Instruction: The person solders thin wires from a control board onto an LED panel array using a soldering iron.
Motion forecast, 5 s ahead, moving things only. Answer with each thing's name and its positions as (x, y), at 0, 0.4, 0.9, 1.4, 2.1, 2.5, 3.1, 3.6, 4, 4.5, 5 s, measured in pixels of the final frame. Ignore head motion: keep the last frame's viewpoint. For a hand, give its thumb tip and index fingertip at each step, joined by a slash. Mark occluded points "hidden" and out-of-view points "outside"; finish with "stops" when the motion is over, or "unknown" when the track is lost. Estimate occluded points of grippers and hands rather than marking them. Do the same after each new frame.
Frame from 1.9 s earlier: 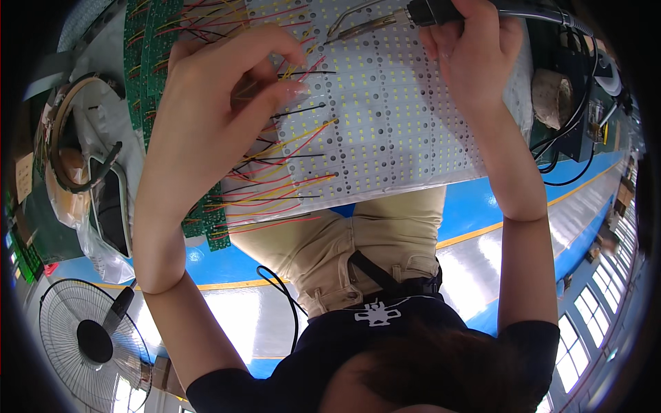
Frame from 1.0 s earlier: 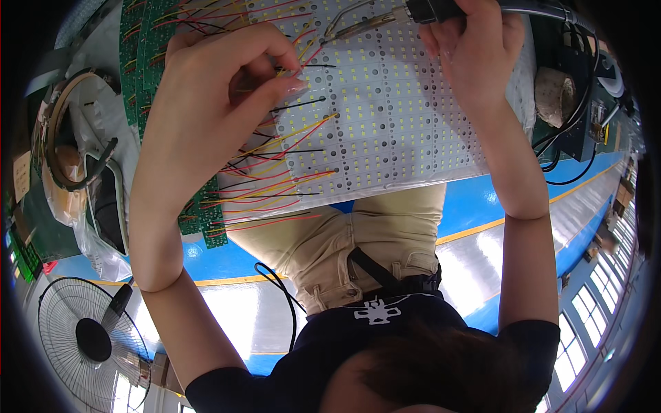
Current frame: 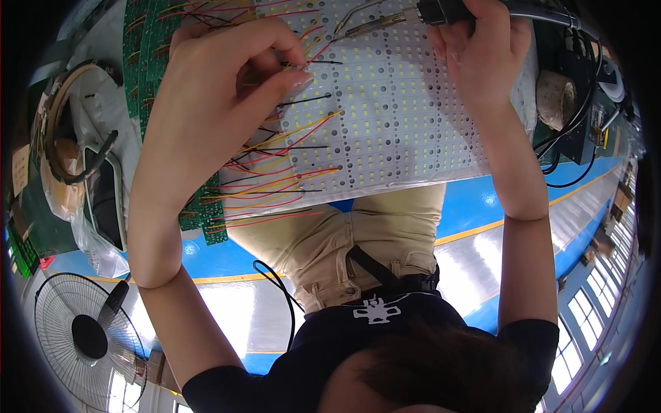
left hand: (294, 76)/(287, 67) (295, 77)/(289, 67) (293, 71)/(306, 53) (294, 83)/(318, 59) (296, 81)/(317, 60) stops

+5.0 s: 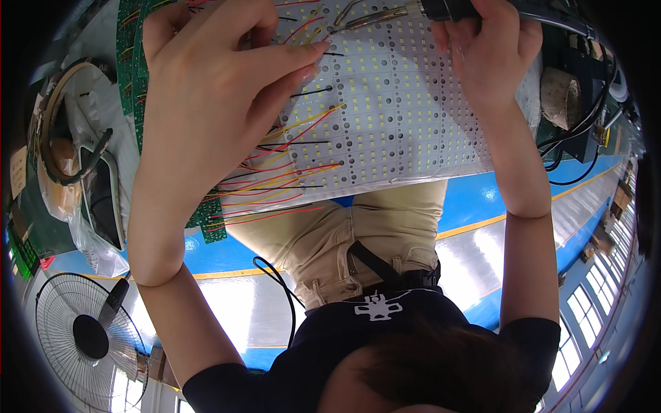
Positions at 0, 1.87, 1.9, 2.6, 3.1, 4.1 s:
soldering iron with black handle: (447, 7) outside outside outside outside outside
green circuit board strip with wires: (140, 84) (167, 85) (169, 84) (147, 70) (146, 58) (156, 7)
thin red wire: (326, 38) (271, 44) (271, 44) hidden hidden hidden
left hand: (295, 74)/(314, 51) (169, 112)/(157, 117) (167, 112)/(156, 118) (134, 80)/(120, 100) (139, 41)/(124, 49) (241, 67)/(244, 47)
right hand: outside/(478, 5) outside outside outside outside outside

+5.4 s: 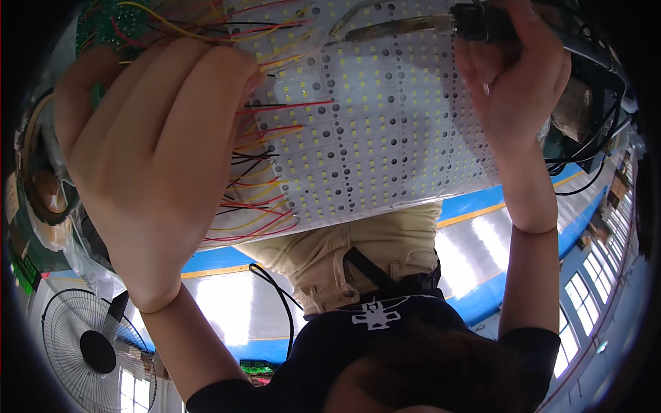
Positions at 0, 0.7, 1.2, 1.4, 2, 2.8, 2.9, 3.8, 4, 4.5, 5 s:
thin red wire: (289, 105) (289, 105) (289, 105) (289, 105) (289, 105) (289, 105) (289, 105) (289, 105) (289, 105) (295, 89) (297, 79)
left hand: (228, 81)/(231, 73) (243, 81)/(244, 74) (244, 79)/(241, 71) (243, 78)/(241, 70) (245, 80)/(242, 73) (239, 82)/(244, 72) (239, 82)/(244, 72) unknown

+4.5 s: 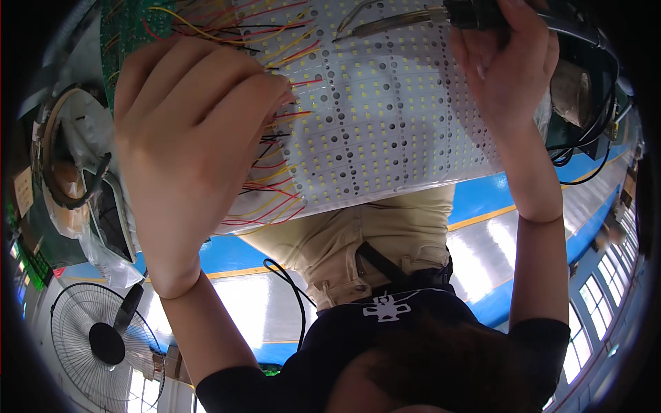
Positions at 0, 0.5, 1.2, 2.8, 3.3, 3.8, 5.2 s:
soldering iron with black handle: (471, 12) (459, 22) (447, 21) (452, 23) stops
thin red wire: (302, 83) (304, 74) (307, 68) stops
left hand: (269, 104)/(268, 89) (275, 87)/(278, 78) (275, 78)/(277, 81) (274, 79)/(280, 77) unknown
right hand: outside/(501, 10) outside/(494, 21) outside/(484, 21) outside/(488, 25) outside/(492, 24) outside/(489, 20) outside/(490, 28)

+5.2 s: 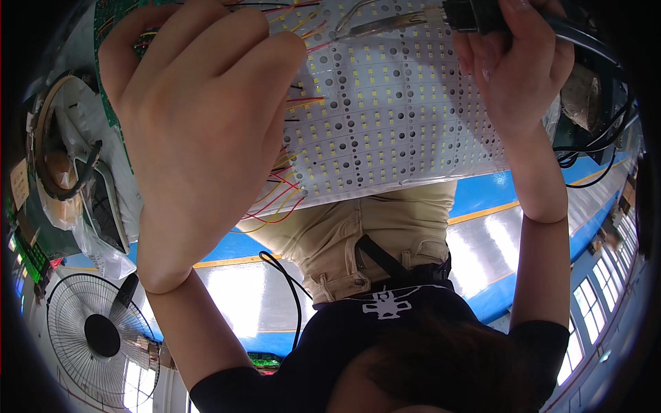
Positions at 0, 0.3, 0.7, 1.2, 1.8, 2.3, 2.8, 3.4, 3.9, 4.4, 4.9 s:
soldering iron with black handle: (471, 13) (470, 13) (474, 19) (486, 0) outside outside outside outside outside stops
green circuit board strip with wires: (109, 103) (109, 103) (109, 103) (109, 103) (150, 96) (160, 94) (154, 90) (150, 60) stops
thin red wire: (315, 47) (315, 48) (315, 49) (300, 50) hidden hidden hidden hidden hidden hidden hidden
right hand: outside/(508, 20) outside/(509, 21) outside/(509, 23) outside/(508, 4) outside outside outside outside outside stops

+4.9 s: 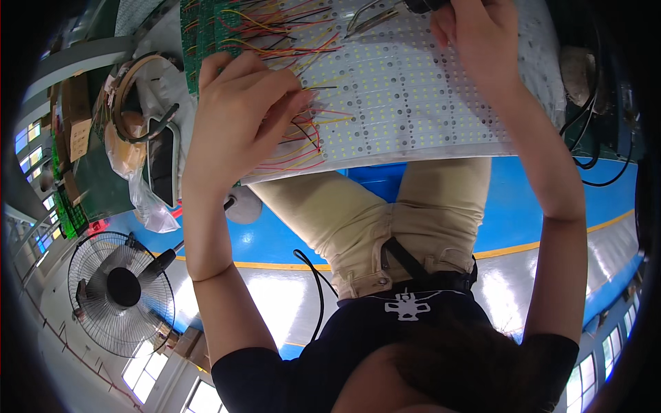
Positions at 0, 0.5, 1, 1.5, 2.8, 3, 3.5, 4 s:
soldering iron with black handle: (424, 3) (448, 5) (448, 7) (448, 10) stops
thin yellow wire: (318, 84) (318, 60) (327, 62) (337, 63) stops
left hand: (304, 99)/(290, 97) (298, 74)/(301, 67) (308, 75)/(308, 68) (319, 74)/(314, 75) stops
right hand: outside outside/(472, 1) outside outside/(481, 5) outside/(469, 6) outside/(489, 10) outside/(468, 9) outside/(471, 9)

